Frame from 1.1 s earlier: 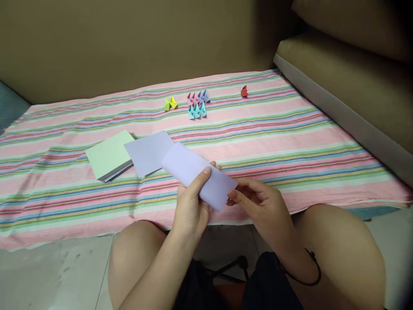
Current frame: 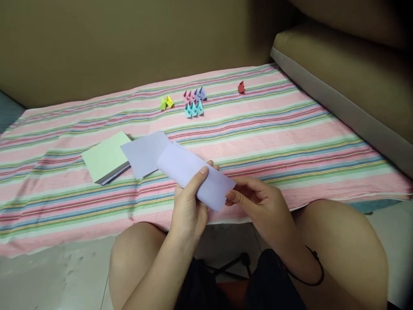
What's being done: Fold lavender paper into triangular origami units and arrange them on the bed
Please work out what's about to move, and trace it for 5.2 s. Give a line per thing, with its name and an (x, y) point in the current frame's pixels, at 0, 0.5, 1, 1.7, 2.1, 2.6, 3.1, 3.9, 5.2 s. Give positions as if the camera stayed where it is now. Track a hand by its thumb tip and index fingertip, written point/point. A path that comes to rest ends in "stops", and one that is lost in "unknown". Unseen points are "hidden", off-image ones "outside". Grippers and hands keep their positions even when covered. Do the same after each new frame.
folded lavender paper sheet: (196, 175) (196, 175) (199, 173) (197, 175) (190, 187) (188, 189) (189, 191) (188, 187) (194, 186)
left hand: (207, 167)/(203, 162) (208, 167)/(203, 163) (221, 171)/(217, 170) (199, 167)/(196, 168) (176, 160)/(177, 156) (172, 161)/(174, 159) (168, 161)/(173, 159) (167, 156)/(169, 156) (168, 153)/(168, 154)
right hand: (225, 191)/(223, 188) (225, 192)/(223, 187) (228, 186)/(223, 188) (222, 192)/(220, 192) (218, 197)/(215, 198) (215, 200)/(215, 201) (215, 200)/(214, 200) (220, 195)/(219, 188) (224, 193)/(223, 186)

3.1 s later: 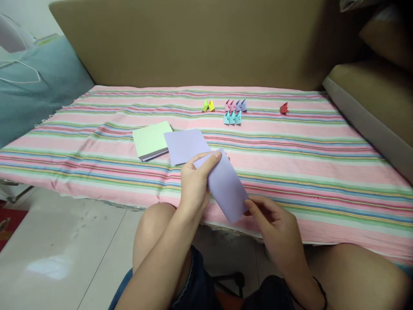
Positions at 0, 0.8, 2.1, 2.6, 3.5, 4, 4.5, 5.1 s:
folded lavender paper sheet: (225, 185) (227, 181) (232, 182) (245, 182) (285, 189) (267, 192) (266, 199) (254, 197)
left hand: (220, 153)/(219, 153) (218, 149)/(216, 150) (217, 147)/(215, 148) (226, 153)/(221, 156) (237, 179)/(246, 189) (234, 168)/(227, 167) (235, 176)/(228, 176) (234, 185)/(230, 190)
right hand: (246, 202)/(242, 202) (254, 199)/(252, 192) (258, 198)/(258, 191) (273, 191)/(273, 187) (332, 210)/(335, 210) (312, 203)/(344, 176) (311, 206)/(320, 184) (281, 197)/(280, 197)

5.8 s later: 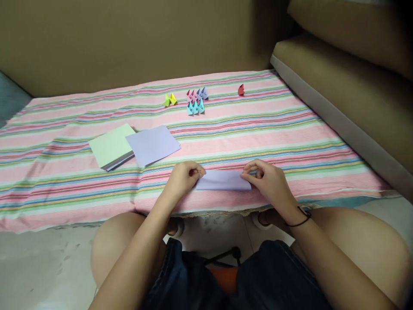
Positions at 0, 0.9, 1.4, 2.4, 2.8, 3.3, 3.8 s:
left hand: (202, 174)/(207, 177) (204, 177)/(206, 176) (202, 190)/(206, 175) (211, 180)/(207, 178) (224, 194)/(223, 176) (221, 198)/(221, 180) (218, 204)/(223, 183)
right hand: (244, 174)/(245, 172) (243, 176)/(244, 172) (244, 179)/(244, 172) (242, 181)/(237, 177) (231, 195)/(227, 177) (237, 200)/(226, 183) (241, 203)/(227, 184)

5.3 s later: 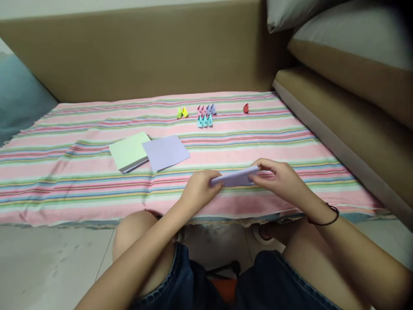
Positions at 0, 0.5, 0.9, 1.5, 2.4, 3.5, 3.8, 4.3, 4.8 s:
folded lavender paper sheet: (235, 177) (231, 155) (232, 162) (236, 168) (236, 169) (229, 163) (227, 154) (224, 149) (222, 149)
left hand: (222, 186)/(222, 187) (234, 153)/(233, 151) (233, 159)/(231, 163) (238, 166)/(234, 170) (237, 167)/(235, 170) (228, 160)/(225, 164) (225, 155)/(225, 155) stops
right hand: (251, 177)/(249, 175) (234, 145)/(234, 144) (238, 151)/(237, 152) (247, 146)/(245, 153) (248, 146)/(242, 148) (235, 158)/(235, 162) (236, 157)/(235, 157) (239, 158)/(237, 160) (240, 160)/(237, 164)

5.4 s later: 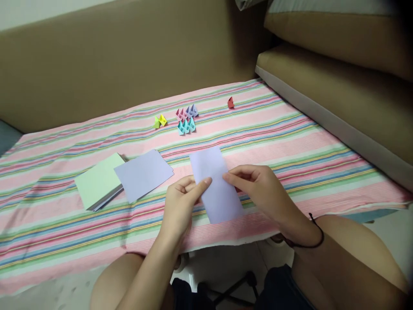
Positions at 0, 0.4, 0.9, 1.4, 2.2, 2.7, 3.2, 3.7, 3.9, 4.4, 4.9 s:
folded lavender paper sheet: (216, 183) (221, 183) (222, 189) (222, 196) (219, 194) (219, 186) (220, 179) (222, 171) (225, 167) (208, 189) (214, 191)
left hand: (211, 179)/(210, 184) (208, 177)/(204, 181) (211, 181)/(208, 190) (197, 175)/(198, 182) (186, 170)/(191, 175) (207, 180)/(213, 194) (215, 186)/(217, 195) (224, 196)/(218, 200) (226, 198)/(223, 201) (196, 167)/(215, 183) (203, 177)/(211, 182)
right hand: (224, 176)/(224, 181) (226, 172)/(226, 178) (225, 178)/(226, 184) (224, 183)/(226, 188) (225, 182)/(227, 187) (226, 177)/(228, 180) (227, 170)/(228, 175) (230, 162)/(230, 165) (234, 158)/(234, 162) (236, 178)/(219, 185) (227, 172)/(232, 183)

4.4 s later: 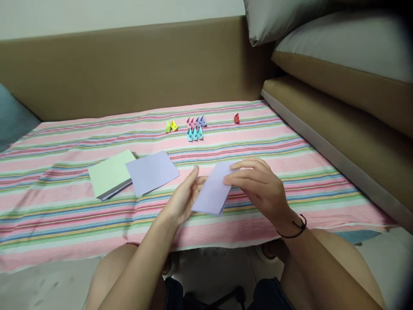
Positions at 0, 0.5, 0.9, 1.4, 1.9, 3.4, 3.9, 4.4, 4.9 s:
folded lavender paper sheet: (214, 188) (219, 190) (220, 193) (219, 207) (219, 205) (221, 203) (222, 196) (257, 212) (222, 187)
left hand: (205, 169)/(219, 185) (210, 177)/(216, 183) (213, 178)/(216, 187) (217, 193)/(218, 203) (213, 195)/(215, 205) (217, 189)/(216, 191) (218, 185)/(212, 186) (217, 181)/(215, 169) (197, 172)/(196, 178)
right hand: (239, 181)/(224, 185) (232, 175)/(234, 185) (233, 176)/(240, 189) (226, 187)/(222, 182) (241, 181)/(241, 186) (231, 187)/(229, 185) (230, 184)/(232, 187) (221, 183)/(222, 202) (235, 174)/(213, 182)

